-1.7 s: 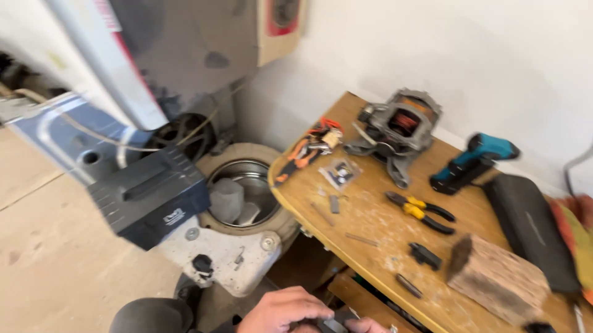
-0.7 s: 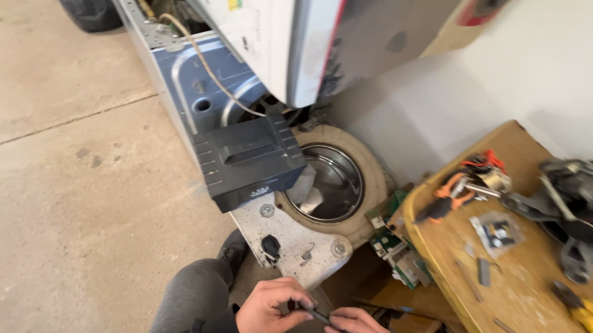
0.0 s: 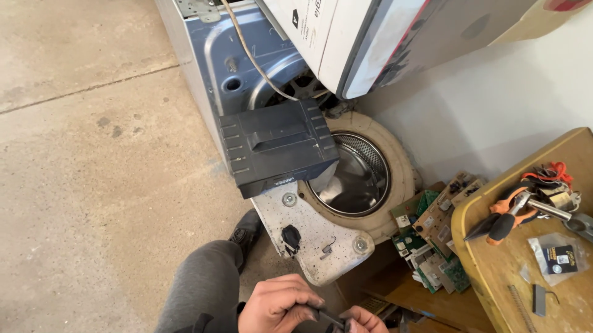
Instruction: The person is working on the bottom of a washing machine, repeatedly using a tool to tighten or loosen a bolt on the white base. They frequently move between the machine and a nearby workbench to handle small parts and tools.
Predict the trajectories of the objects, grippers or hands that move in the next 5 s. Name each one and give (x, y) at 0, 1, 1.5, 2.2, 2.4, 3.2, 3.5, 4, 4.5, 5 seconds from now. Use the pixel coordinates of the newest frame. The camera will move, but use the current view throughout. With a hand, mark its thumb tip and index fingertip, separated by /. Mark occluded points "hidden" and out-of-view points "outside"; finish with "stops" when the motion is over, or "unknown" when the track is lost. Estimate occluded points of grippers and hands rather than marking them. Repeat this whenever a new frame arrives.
gray carbon brush with copper lead: (333, 319) (299, 249) (289, 244) (288, 241) (290, 245) (291, 245) (291, 245) (289, 242) (289, 239) (291, 247)
left hand: (318, 319)/(317, 301) (275, 239)/(281, 229) (277, 242)/(286, 230) stops
right hand: (350, 318)/(342, 322) (299, 256)/(301, 247) (288, 251)/(286, 242) (289, 251)/(287, 245) (289, 252)/(287, 245) (289, 250)/(288, 243) (290, 254)/(289, 245) stops

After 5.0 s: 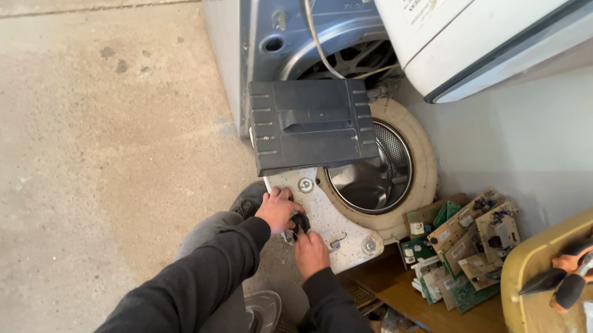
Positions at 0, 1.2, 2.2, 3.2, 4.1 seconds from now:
gray carbon brush with copper lead: (301, 231) (301, 225) (310, 248) (306, 234) (301, 227)
left hand: (290, 225)/(302, 213) (291, 227)/(303, 215) (305, 245)/(314, 238) (295, 229)/(305, 219) (292, 225)/(304, 218)
right hand: (298, 240)/(299, 232) (298, 237)/(299, 229) (319, 251)/(314, 246) (305, 237)/(306, 230) (302, 237)/(299, 231)

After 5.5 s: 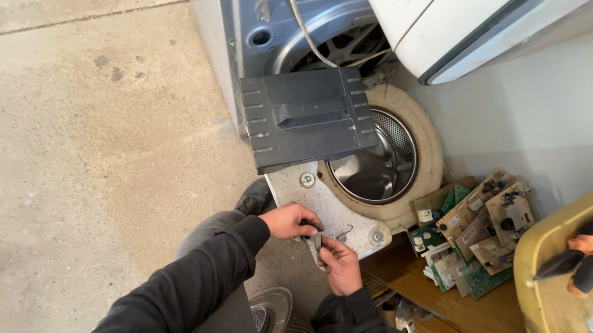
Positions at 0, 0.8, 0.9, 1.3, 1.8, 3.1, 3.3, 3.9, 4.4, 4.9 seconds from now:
gray carbon brush with copper lead: (318, 242) (309, 231) (308, 227) (306, 222) (303, 224) (305, 223) (305, 224) (303, 229) (307, 225) (308, 233)
left hand: (314, 234)/(321, 228) (293, 221)/(303, 212) stops
right hand: (322, 250)/(319, 241) (310, 235)/(312, 227) (308, 234)/(307, 225) (306, 229)/(305, 223) (304, 232)/(302, 222) (303, 234)/(303, 227) (303, 234)/(302, 226) (304, 236)/(303, 230) (302, 235)/(302, 228) (305, 241)/(304, 232)

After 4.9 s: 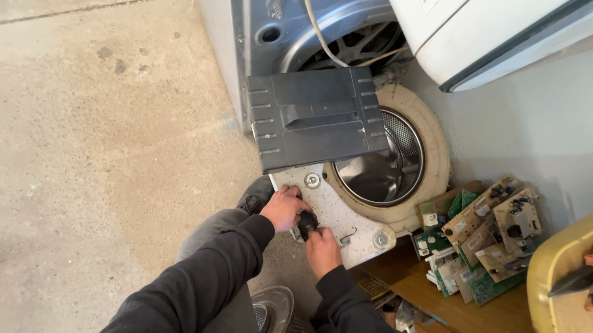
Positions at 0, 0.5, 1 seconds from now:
gray carbon brush with copper lead: (312, 230) (310, 230) (305, 250)
right hand: (309, 238)/(308, 230) (308, 237)/(307, 230) (304, 260)/(303, 252)

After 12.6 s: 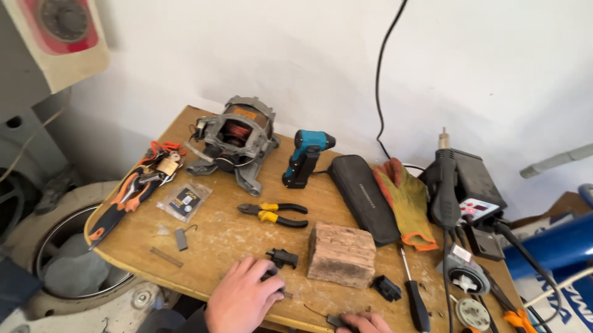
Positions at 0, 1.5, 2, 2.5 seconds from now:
gray carbon brush with copper lead: (181, 240) (181, 240) (195, 229) (272, 284)
left hand: (281, 300)/(280, 289) (203, 245)/(194, 229) (201, 235)/(196, 222) (271, 283)/(278, 265)

